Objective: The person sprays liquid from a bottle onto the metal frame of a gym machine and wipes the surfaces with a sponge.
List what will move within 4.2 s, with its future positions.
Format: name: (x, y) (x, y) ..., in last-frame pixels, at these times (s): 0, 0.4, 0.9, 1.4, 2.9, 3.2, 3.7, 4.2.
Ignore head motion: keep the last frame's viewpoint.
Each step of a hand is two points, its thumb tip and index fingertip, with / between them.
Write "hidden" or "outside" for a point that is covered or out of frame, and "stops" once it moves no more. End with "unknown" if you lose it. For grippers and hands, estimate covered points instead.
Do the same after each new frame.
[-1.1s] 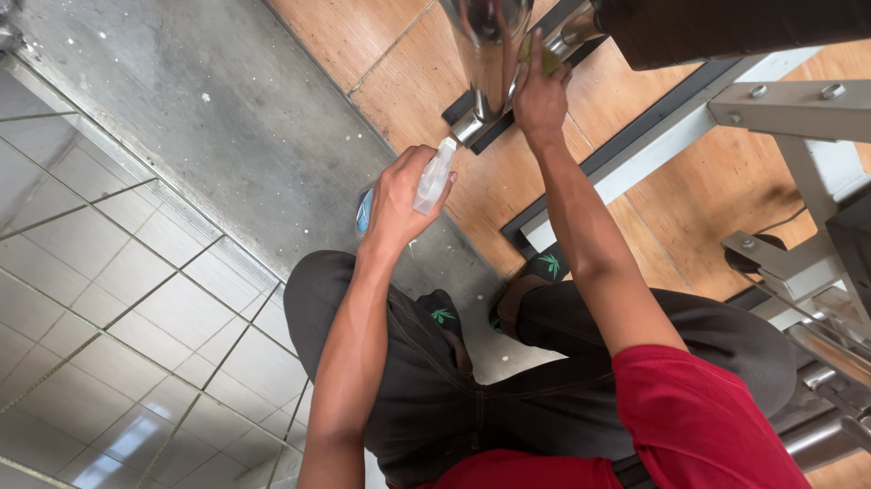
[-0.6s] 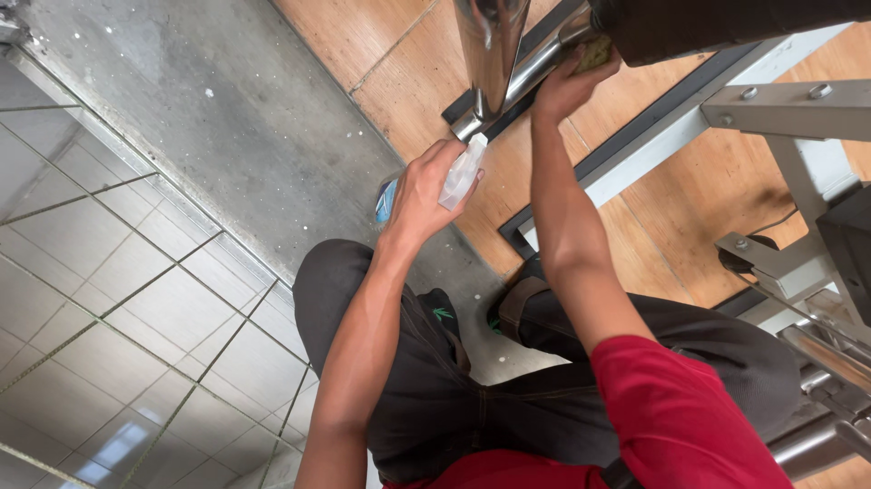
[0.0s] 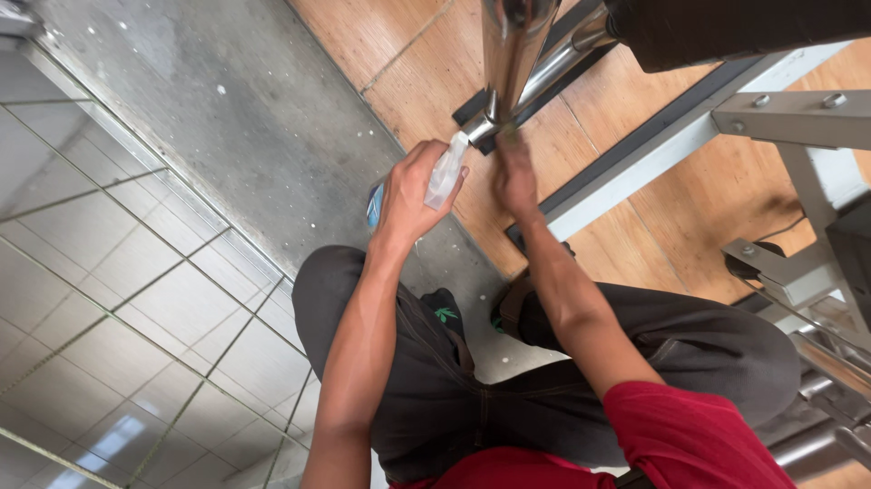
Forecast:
clear spray bottle with white nozzle: (430, 183) (425, 189) (411, 197) (423, 192) (291, 288) (282, 262) (274, 294) (290, 453)
olive-green sponge: (508, 134) (480, 93) (472, 106) (538, 167) (501, 123) (480, 60) outside outside
left hand: (464, 170)/(452, 153) (456, 175)/(442, 158) (439, 180)/(425, 161) (458, 174)/(441, 157) (324, 248)/(314, 244) (316, 223)/(302, 221) (325, 245)/(306, 241) (367, 418)/(332, 405)
right hand: (512, 160)/(506, 126) (456, 133)/(462, 100) (458, 141)/(458, 109) (544, 182)/(544, 145) (474, 125)/(513, 94) (449, 46)/outside outside outside

